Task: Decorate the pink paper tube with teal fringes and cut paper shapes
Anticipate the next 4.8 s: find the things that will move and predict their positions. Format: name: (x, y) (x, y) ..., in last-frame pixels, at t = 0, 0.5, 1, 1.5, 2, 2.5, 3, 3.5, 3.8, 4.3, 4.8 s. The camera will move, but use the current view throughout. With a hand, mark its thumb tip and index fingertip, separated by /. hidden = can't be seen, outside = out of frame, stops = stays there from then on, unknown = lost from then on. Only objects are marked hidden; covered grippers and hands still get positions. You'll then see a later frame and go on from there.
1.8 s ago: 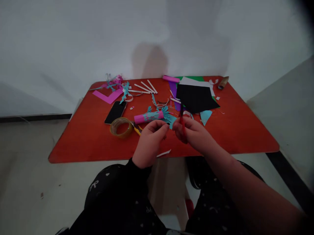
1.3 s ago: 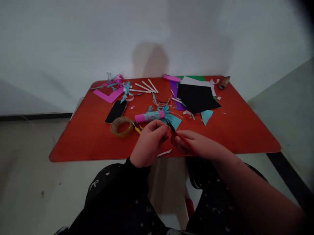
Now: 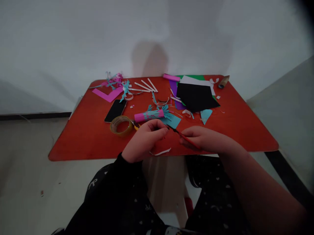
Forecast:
red-handled scissors: (182, 136) (184, 129) (191, 119) (188, 118) (175, 134) (175, 134) (188, 121) (184, 130) (191, 117) (179, 127) (180, 134)
tiny black paper cutout: (168, 127) (172, 133) (175, 126) (172, 124) (165, 122) (165, 122) (173, 129) (174, 132) (176, 124) (169, 122) (168, 121)
left hand: (171, 131)/(164, 132) (176, 133)/(170, 136) (176, 128)/(173, 127) (174, 127)/(168, 128) (167, 125)/(163, 127) (167, 124)/(163, 127) (173, 132)/(169, 133) (176, 135)/(173, 134) (178, 127)/(173, 127) (172, 123)/(168, 126) (171, 124)/(167, 127)
right hand: (176, 141)/(187, 147) (173, 134)/(176, 133) (174, 126)/(178, 126) (172, 124)/(175, 126) (167, 137)/(169, 144) (167, 138)/(170, 146) (173, 128)/(176, 129) (177, 135)/(179, 133) (176, 123)/(179, 124) (173, 130)/(178, 137) (173, 139)/(177, 146)

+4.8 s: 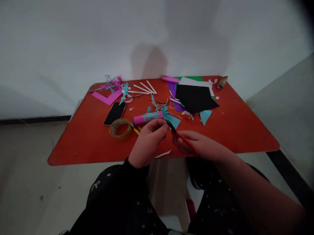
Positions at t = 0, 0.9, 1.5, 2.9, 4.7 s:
red-handled scissors: (179, 136) (179, 136) (182, 140) (203, 137) hidden
tiny black paper cutout: (167, 123) (167, 124) (168, 129) hidden (182, 137)
left hand: (171, 126)/(166, 129) (170, 126)/(166, 131) (172, 131)/(167, 134) (171, 130)/(163, 130) (185, 139)/(180, 138)
right hand: (172, 141)/(176, 148) (171, 141)/(171, 147) (177, 146)/(180, 151) (200, 138)/(191, 143) unknown

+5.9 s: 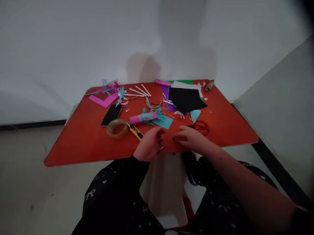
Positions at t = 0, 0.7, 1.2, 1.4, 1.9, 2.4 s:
curved white paper scrap: (179, 114) (179, 114) (179, 114) (179, 114) (178, 113) (178, 104)
left hand: (163, 129)/(164, 131) (163, 128)/(162, 131) (164, 128)/(162, 131) (164, 128)/(162, 131) (159, 121)/(158, 124) (154, 117)/(153, 120)
right hand: (176, 139)/(172, 139) (180, 142)/(176, 142) (183, 141)/(178, 141) (183, 142)/(177, 142) (185, 117)/(182, 117) (177, 107)/(176, 110)

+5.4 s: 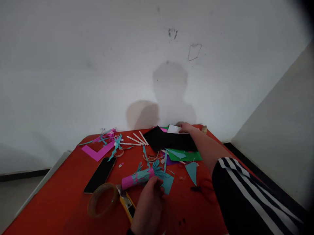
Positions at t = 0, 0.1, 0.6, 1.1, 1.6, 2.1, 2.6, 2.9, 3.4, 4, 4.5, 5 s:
white paper sheet: (174, 130) (175, 129) (181, 117) (156, 167) (168, 228) outside outside outside outside outside outside outside
black paper sheet: (158, 138) (158, 139) (156, 146) stops
left hand: (158, 178)/(158, 180) (158, 178)/(157, 180) (153, 177)/(154, 179) (136, 181)/(136, 170) (142, 209)/(148, 195) (144, 213)/(150, 201) (152, 219)/(152, 203) (154, 221)/(155, 205) (156, 220)/(159, 210) (158, 219)/(160, 212) (163, 231)/(167, 228) outside
right hand: (177, 126)/(178, 124) (177, 125)/(178, 123) (185, 110)/(184, 108) (168, 154)/(172, 152) (176, 187)/(170, 177) (183, 204)/(173, 208) (173, 218)/(164, 206) (171, 209)/(165, 202) (173, 212)/(170, 208) (174, 209)/(171, 211) (166, 228)/(170, 234) outside

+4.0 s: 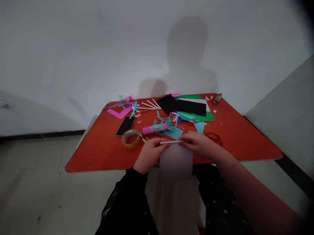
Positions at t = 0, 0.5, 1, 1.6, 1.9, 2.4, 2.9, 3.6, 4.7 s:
red-handled scissors: (212, 138) (212, 138) (212, 138) (212, 138) (212, 138) (212, 138) (212, 138) (216, 133) (269, 222)
white paper sheet: (176, 160) (174, 167) (180, 174) (181, 181) (177, 122) (173, 118) (161, 116) (167, 118) (186, 178)
left hand: (169, 145)/(171, 144) (173, 150)/(175, 151) (174, 159)/(180, 159) (163, 149)/(165, 155) (143, 136)/(146, 139) (187, 145)/(185, 153) (180, 143)/(179, 146) (180, 144)/(175, 145) outside
right hand: (181, 143)/(179, 145) (175, 150)/(177, 155) (181, 159)/(184, 164) (191, 150)/(206, 155) (209, 125)/(211, 134) (180, 139)/(184, 145) (190, 139)/(193, 145) (214, 138)/(217, 136) (243, 209)/(229, 191)

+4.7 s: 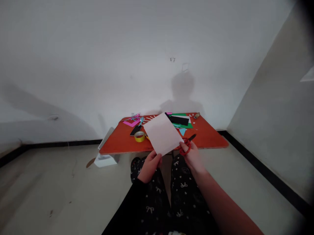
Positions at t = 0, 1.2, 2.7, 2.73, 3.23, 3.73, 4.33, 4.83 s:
red-handled scissors: (187, 144) (179, 162) (188, 165) (188, 165) (190, 167) (190, 168) (189, 165) (186, 157)
white paper sheet: (163, 134) (145, 133) (157, 125) (157, 125) (167, 124) (178, 128) (181, 132) (184, 128)
left hand: (163, 153)/(161, 157) (157, 144)/(156, 158) (159, 150)/(157, 157) (159, 150)/(157, 158) (160, 152)/(162, 154) (162, 155)/(165, 156) (167, 152)/(162, 151) (172, 144)/(162, 143)
right hand: (180, 141)/(180, 142) (170, 160)/(179, 172) (179, 174)/(196, 171) (180, 175)/(196, 171) (182, 178)/(198, 173) (183, 181)/(198, 177) (181, 176)/(190, 170) (178, 162)/(185, 163)

